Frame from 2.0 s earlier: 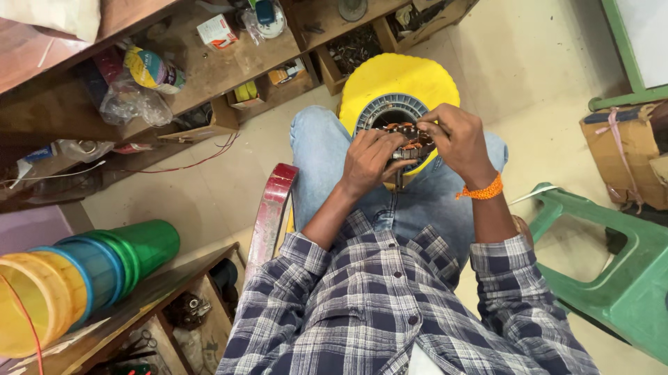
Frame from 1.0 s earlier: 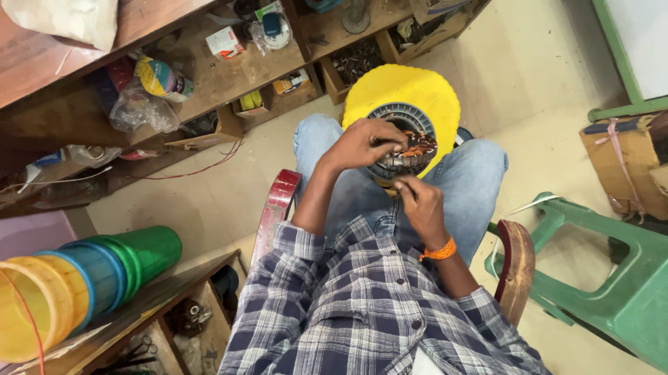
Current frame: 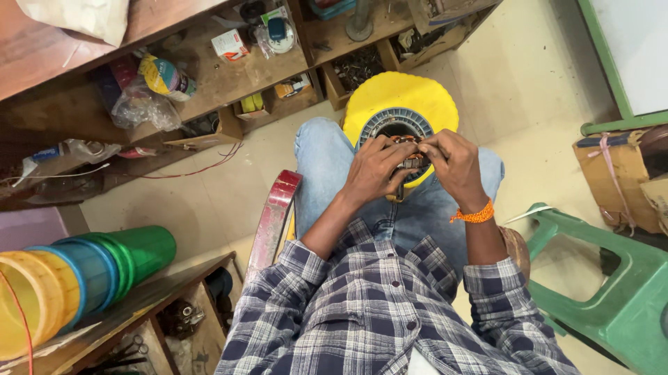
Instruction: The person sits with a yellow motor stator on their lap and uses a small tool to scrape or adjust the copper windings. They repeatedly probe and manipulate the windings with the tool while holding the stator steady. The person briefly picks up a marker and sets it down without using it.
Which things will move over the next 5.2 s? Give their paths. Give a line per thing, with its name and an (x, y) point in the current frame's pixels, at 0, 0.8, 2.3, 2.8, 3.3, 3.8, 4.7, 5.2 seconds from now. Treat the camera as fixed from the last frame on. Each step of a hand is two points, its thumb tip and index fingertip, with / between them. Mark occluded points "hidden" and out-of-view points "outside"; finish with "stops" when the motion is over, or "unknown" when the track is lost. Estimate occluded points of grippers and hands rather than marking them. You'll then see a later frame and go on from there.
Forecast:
motor stator with copper windings and shaft: (403, 157) (410, 143) (405, 152) (401, 160) (399, 165) (397, 170) (405, 169) (403, 168)
small thin dark winding tool: (436, 148) (440, 123) (454, 185) (426, 146) (433, 170) (409, 203) (436, 157) (414, 201)
left hand: (415, 173)/(417, 146) (428, 143)/(418, 128) (413, 170)/(415, 142) (417, 170)/(413, 143) (402, 160)/(406, 155) (392, 170)/(397, 163) (419, 177)/(407, 149) (397, 169)/(402, 163)
right hand: (424, 145)/(428, 143) (425, 123)/(430, 121) (440, 179)/(439, 174) (418, 141)/(420, 138) (418, 166)/(423, 163) (400, 195)/(400, 192) (419, 152)/(424, 148) (403, 193)/(405, 190)

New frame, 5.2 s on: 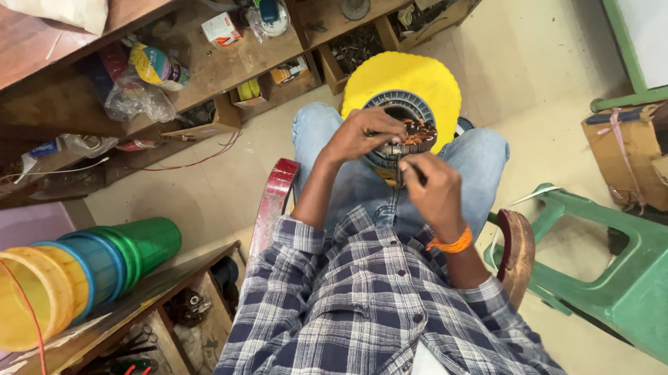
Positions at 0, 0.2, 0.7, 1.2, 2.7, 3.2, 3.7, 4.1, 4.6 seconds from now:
small thin dark winding tool: (416, 172) (412, 173) (459, 160) (445, 122) (427, 185) (447, 132) (447, 121) (418, 180) (472, 179)
left hand: (398, 141)/(403, 134) (398, 139)/(402, 131) (409, 153)/(417, 123) (415, 157)/(417, 128) (418, 166)/(411, 141) (422, 156)/(411, 133) (426, 131)/(427, 123) (407, 143)/(412, 135) (423, 165)/(423, 138)
right hand: (405, 164)/(407, 161) (402, 167)/(401, 166) (443, 156)/(445, 151) (426, 121)/(429, 118) (420, 180)/(418, 179) (438, 129)/(441, 127) (427, 119)/(439, 116) (406, 174)/(408, 172) (454, 172)/(454, 172)

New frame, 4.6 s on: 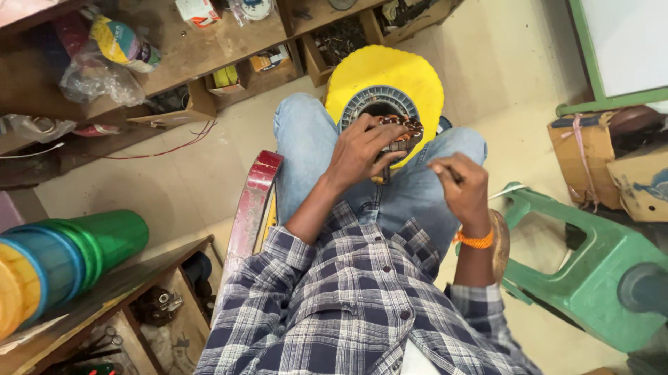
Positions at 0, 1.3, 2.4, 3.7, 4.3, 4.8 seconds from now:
small thin dark winding tool: (450, 171) (398, 176) (430, 124) (429, 138) (426, 146) (414, 185)
left hand: (404, 156)/(405, 128) (394, 146)/(398, 136) (407, 133)/(411, 123) (404, 155)/(404, 133) (394, 139)/(400, 134) (399, 164)/(399, 137)
right hand: (433, 164)/(432, 164) (390, 171)/(390, 171) (410, 121)/(419, 117) (414, 133)/(418, 129) (407, 140)/(414, 137) (405, 177)/(403, 175)

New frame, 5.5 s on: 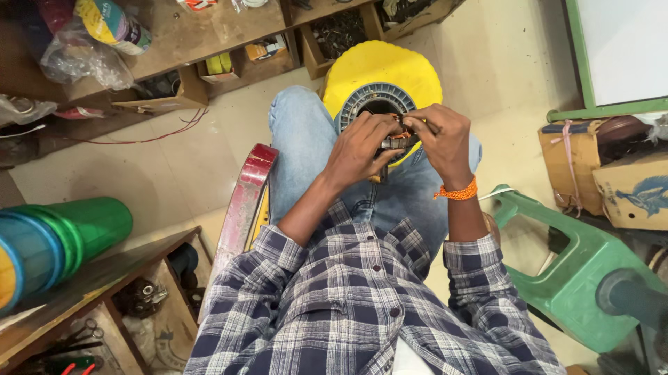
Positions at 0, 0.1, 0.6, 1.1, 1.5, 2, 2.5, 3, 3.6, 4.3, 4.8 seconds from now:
small thin dark winding tool: (424, 122) (428, 122) (435, 122) (421, 135) (401, 174) (438, 166) (420, 119) (428, 125) (422, 107) (400, 171) (408, 170)
left hand: (400, 153)/(397, 126) (398, 153)/(397, 124) (401, 155)/(398, 129) (391, 127)/(397, 118) (385, 131)/(391, 124) (394, 153)/(397, 125) (396, 152)/(397, 126) (400, 152)/(396, 121) (404, 119)/(407, 110) (382, 139)/(388, 130) (390, 161)/(397, 122)
right hand: (408, 117)/(411, 113) (410, 117)/(412, 113) (418, 118)/(422, 115) (401, 128)/(408, 125) (390, 165)/(390, 166) (424, 161)/(424, 157) (403, 117)/(406, 111) (410, 120)/(418, 119) (404, 100)/(409, 98) (390, 161)/(392, 164) (402, 162)/(401, 159)

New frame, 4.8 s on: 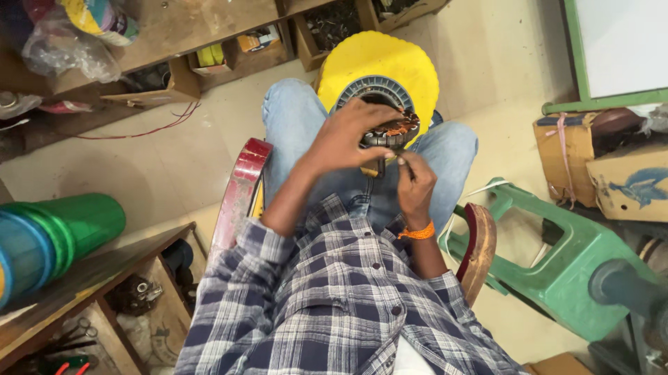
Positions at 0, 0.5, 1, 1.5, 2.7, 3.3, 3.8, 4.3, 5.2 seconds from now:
small thin dark winding tool: (407, 165) (434, 160) (424, 116) (408, 153) (430, 120) (412, 158) (402, 178) (436, 135) (395, 165)
left hand: (390, 156)/(397, 117) (388, 145)/(404, 121) (398, 141)/(398, 103) (382, 123)/(391, 119) (400, 153)/(404, 114) (385, 133)/(395, 124) (392, 158)/(407, 130) (392, 151)/(408, 120) (388, 131)/(395, 125)
right hand: (401, 157)/(400, 154) (419, 151)/(421, 146) (406, 110)/(413, 107) (393, 145)/(399, 141) (414, 114)/(417, 110) (396, 149)/(400, 147) (394, 173)/(392, 169) (425, 128)/(424, 126) (384, 157)/(388, 158)

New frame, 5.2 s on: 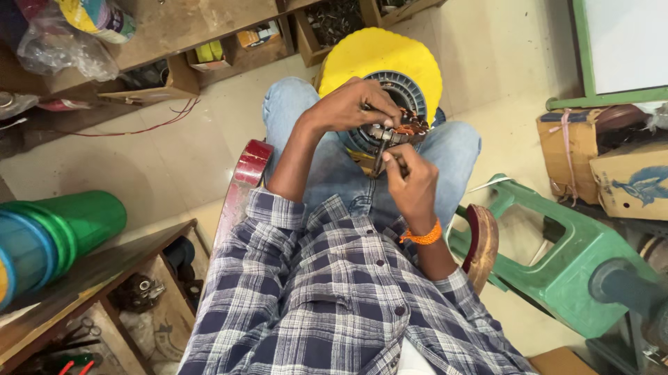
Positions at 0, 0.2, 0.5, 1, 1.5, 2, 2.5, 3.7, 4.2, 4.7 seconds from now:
small thin dark winding tool: (399, 161) (398, 167) (423, 169) (438, 111) (425, 129) (399, 155) (408, 166) (418, 140) (399, 151) (406, 158)
left hand: (392, 127)/(399, 121) (394, 126)/(401, 120) (399, 151)/(412, 124) (407, 141)/(410, 116) (395, 116)/(402, 113) (392, 118)/(399, 117) (394, 148)/(409, 119) (393, 114)/(401, 107) (393, 115)/(401, 109) (396, 141)/(407, 112)
right hand: (387, 154)/(392, 154) (387, 160)/(388, 163) (412, 159)/(412, 155) (422, 106)/(424, 101) (409, 123)/(416, 121) (391, 147)/(387, 148) (401, 159)/(400, 155) (403, 132)/(405, 128) (391, 140)/(392, 138) (402, 150)/(402, 146)

